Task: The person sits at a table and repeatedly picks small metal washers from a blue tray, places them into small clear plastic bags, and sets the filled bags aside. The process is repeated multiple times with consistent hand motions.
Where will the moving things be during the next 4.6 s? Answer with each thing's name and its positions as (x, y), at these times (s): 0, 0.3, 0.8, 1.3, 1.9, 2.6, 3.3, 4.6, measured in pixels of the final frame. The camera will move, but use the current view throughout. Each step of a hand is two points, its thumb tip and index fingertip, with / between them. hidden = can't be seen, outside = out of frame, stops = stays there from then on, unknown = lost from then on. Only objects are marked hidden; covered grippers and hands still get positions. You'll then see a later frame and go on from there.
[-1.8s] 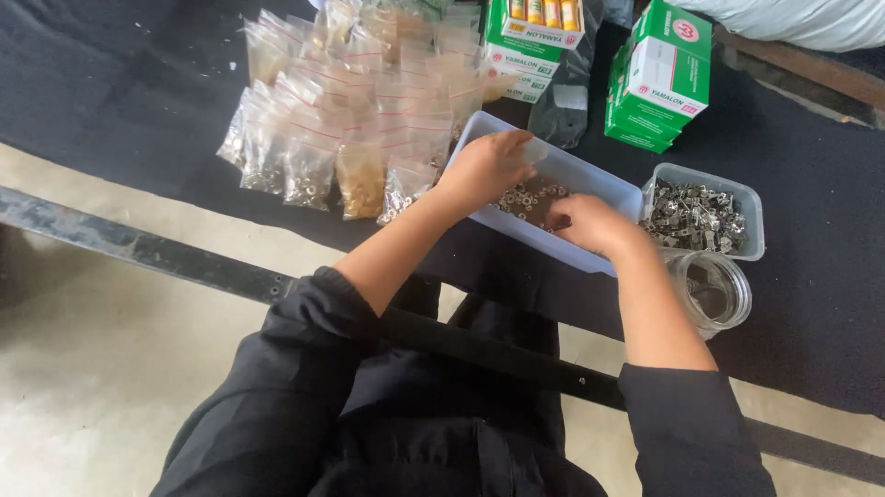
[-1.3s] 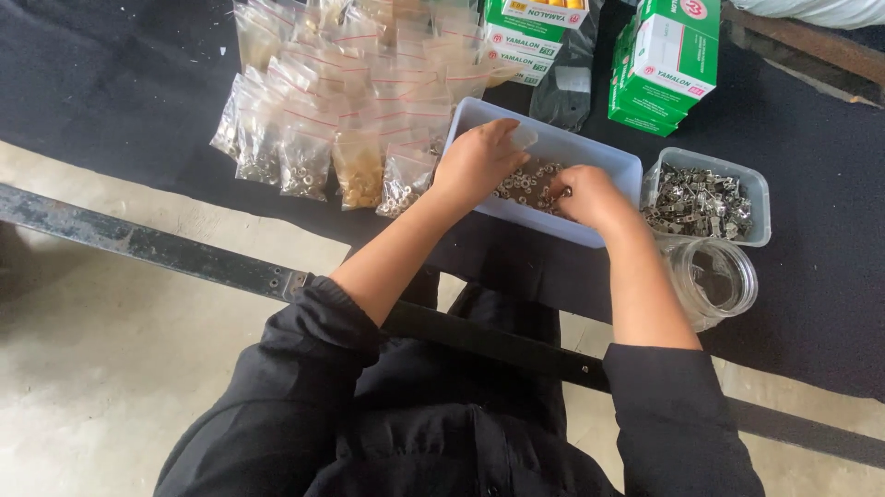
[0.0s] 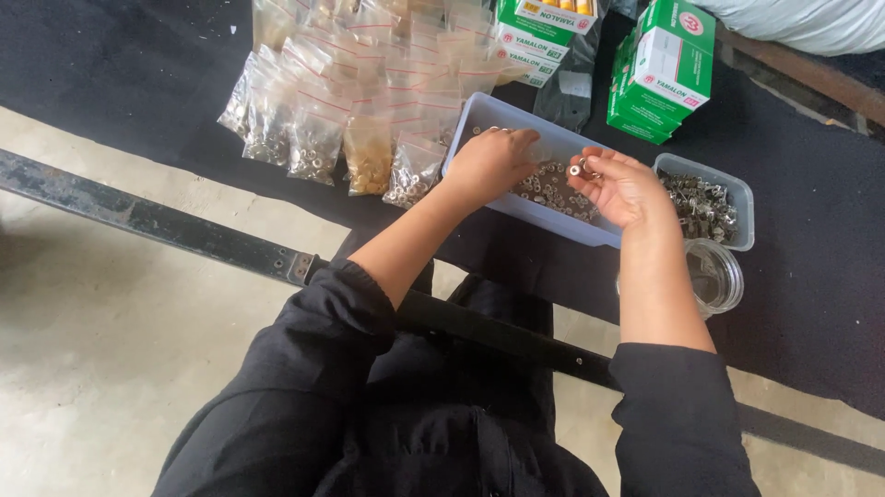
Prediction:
small clear zip bag: (535, 149) (539, 152) (536, 151) (538, 150) (538, 151) (531, 152) (509, 97) (529, 128)
left hand: (531, 166)/(532, 136) (531, 167)/(533, 137) (529, 168)/(532, 136) (531, 169)/(533, 138) (532, 173)/(532, 141) (529, 170)/(528, 138) (515, 90)/(510, 54) (533, 135)/(530, 106)
right hand: (586, 159)/(584, 151) (580, 154)/(580, 138) (555, 145)/(555, 127) (562, 137)/(553, 122) (588, 86)/(558, 95) (614, 89)/(561, 74) (517, 183)/(511, 166) (583, 147)/(574, 152)

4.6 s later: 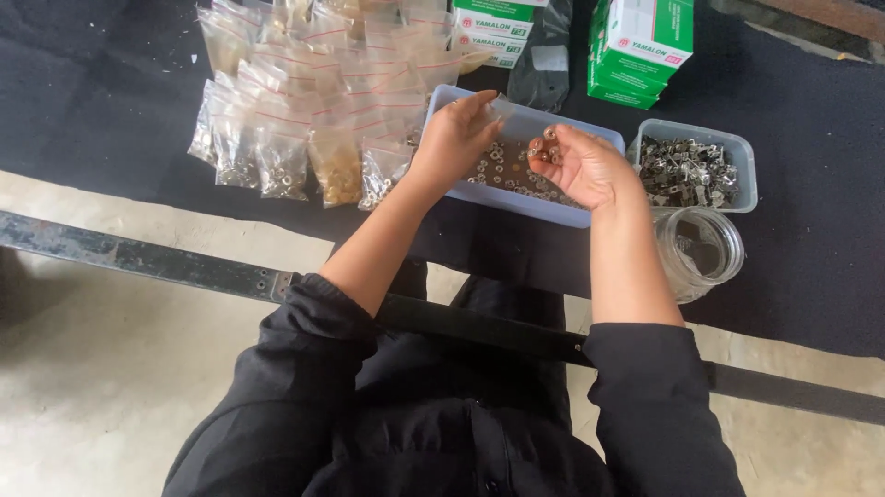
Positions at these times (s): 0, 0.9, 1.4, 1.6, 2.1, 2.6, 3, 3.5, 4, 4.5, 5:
small clear zip bag: (495, 116) (499, 120) (501, 121) (494, 122) (493, 123) (499, 123) (480, 96) (520, 155) (523, 195) (498, 265) (485, 276)
handful of small metal washers: (546, 149) (544, 130) (542, 118) (529, 106) (516, 109) hidden hidden hidden hidden hidden hidden
left hand: (499, 123)/(494, 93) (494, 137)/(493, 97) (496, 144)/(493, 98) (497, 143)/(492, 99) (497, 142)/(491, 100) (499, 140)/(495, 98) (481, 88)/(478, 43) (494, 116)/(522, 77) (523, 163)/(537, 172) (503, 222)/(514, 239) (465, 298)/(475, 286)
right hand: (555, 127)/(548, 134) (522, 160)/(521, 161) (548, 102)/(542, 96) (535, 94)/(529, 84) (524, 45)/(509, 76) (529, 35)/(496, 49) (537, 141)/(544, 114) (525, 192)/(527, 189) (521, 232)/(521, 223) (524, 249)/(519, 244) (519, 275)/(514, 270)

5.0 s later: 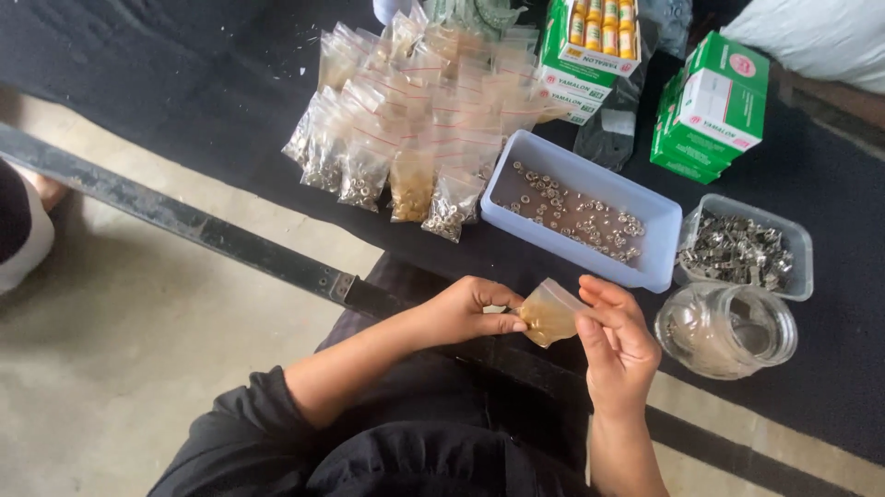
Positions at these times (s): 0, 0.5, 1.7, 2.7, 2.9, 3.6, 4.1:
small clear zip bag: (548, 313) (532, 318) (545, 335) (593, 123) (566, 123) (559, 102) (549, 95)
left hand: (524, 331)/(533, 322) (515, 345)/(534, 302) (524, 336)/(527, 317) (438, 299)/(441, 257) (437, 298)/(439, 265) stops
right hand: (584, 319)/(580, 313) (564, 333)/(559, 334) (549, 339)/(555, 326) (612, 131)/(611, 130) (579, 130)/(580, 116) (576, 92)/(579, 88) (582, 108)/(589, 95)

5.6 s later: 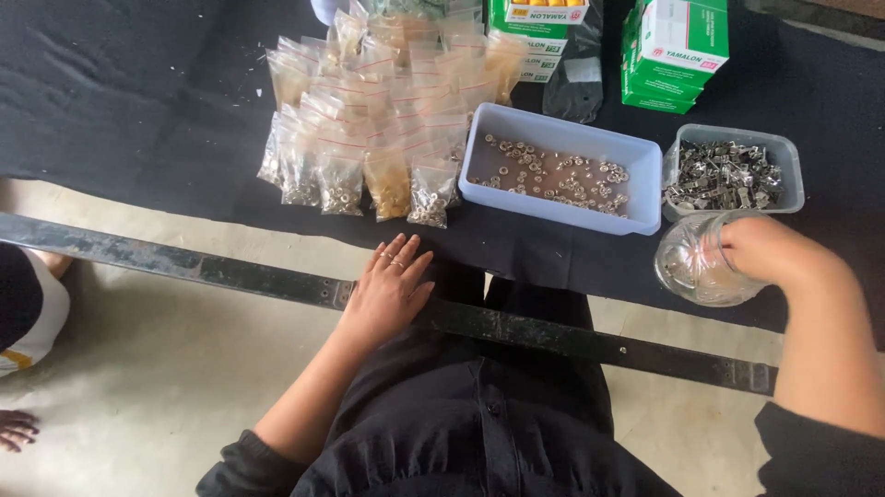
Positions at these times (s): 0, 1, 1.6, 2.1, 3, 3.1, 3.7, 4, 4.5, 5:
small clear zip bag: hidden (556, 240) (482, 215) (495, 281) (483, 279) (480, 280) (488, 302) (497, 313) (494, 339) (497, 325)
left hand: (430, 285)/(429, 254) (517, 243)/(544, 241) (472, 227)/(485, 215) (498, 287)/(490, 217) (492, 283)/(483, 276) (490, 285)/(481, 278) (494, 309)/(501, 305) (506, 316)/(516, 310) (507, 368)/(536, 341) (497, 332)/(524, 306)
right hand: (715, 259)/(711, 267) (585, 225)/(580, 217) (512, 251)/(495, 237) (515, 277)/(516, 279) (498, 280)/(490, 274) (496, 280)/(489, 275) (503, 311)/(494, 302) (508, 323)/(495, 314) (500, 369)/(491, 345) (558, 303)/(546, 294)

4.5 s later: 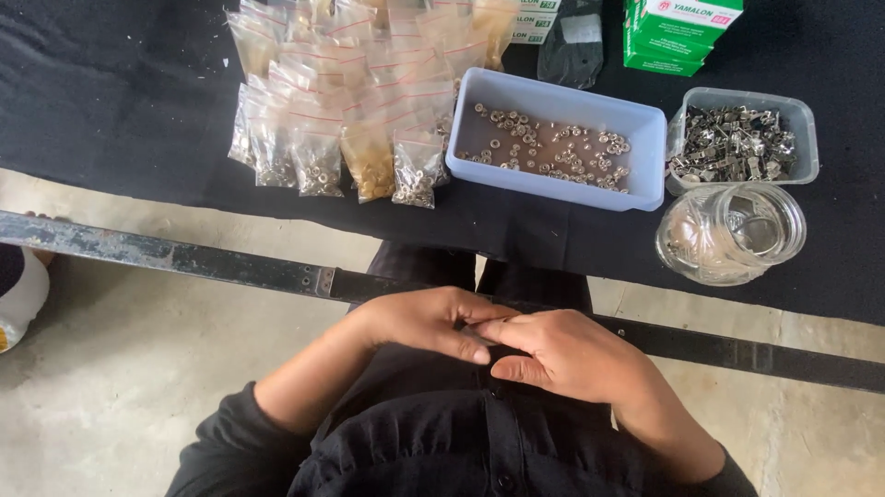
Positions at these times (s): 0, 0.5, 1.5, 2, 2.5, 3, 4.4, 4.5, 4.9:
small clear zip bag: (478, 333) (484, 315) (469, 308) (467, 307) (466, 308) (474, 318) (476, 160) (485, 144) (509, 136)
left hand: (492, 365)/(524, 333) (484, 323)/(513, 293) (468, 306)/(493, 282) (465, 302)/(489, 283) (466, 300)/(489, 281) (466, 336)/(497, 297) (452, 114)/(491, 111) (460, 98)/(496, 95) (496, 107)/(513, 77)
right hand: (484, 365)/(478, 336) (548, 292)/(535, 283) (541, 148)/(541, 167) (520, 99)/(512, 125) (544, 139)/(529, 131) (526, 174)/(519, 159) (586, 135)/(584, 120) (593, 129)/(587, 113) (592, 116)/(583, 109)

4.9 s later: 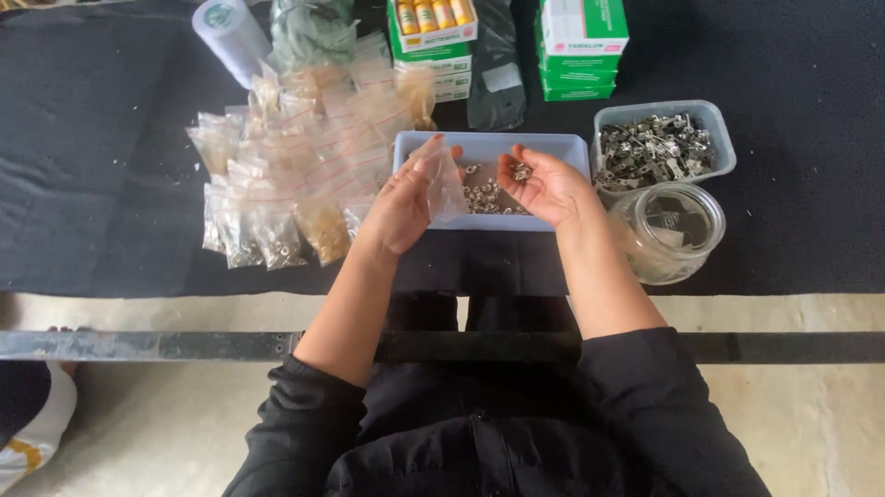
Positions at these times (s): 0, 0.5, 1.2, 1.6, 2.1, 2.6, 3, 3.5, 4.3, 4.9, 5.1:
small clear zip bag: (441, 185) (459, 161) (469, 159) (466, 161) (466, 161) (466, 157) (430, 140) (416, 140) (425, 144) (446, 155) (447, 156)
handful of small metal washers: (521, 173) (513, 164) (482, 137) (483, 136) hidden hidden hidden hidden hidden hidden hidden
left hand: (422, 164)/(435, 135) (478, 176)/(462, 126) (482, 178)/(470, 139) (479, 175)/(467, 138) (477, 174)/(463, 140) (477, 171)/(466, 138) (445, 150)/(428, 116) (431, 145)/(409, 115) (440, 150)/(420, 119) (457, 167)/(444, 132) (456, 170)/(445, 135)
right hand: (520, 151)/(512, 148) (505, 164)/(496, 151) (486, 144)/(471, 129) (484, 148)/(465, 140) (481, 144)/(455, 143) (465, 129)/(449, 121) (476, 193)/(458, 186) (462, 207)/(466, 214) (502, 207)/(497, 208) (514, 159)/(510, 150) (515, 147)/(509, 146)

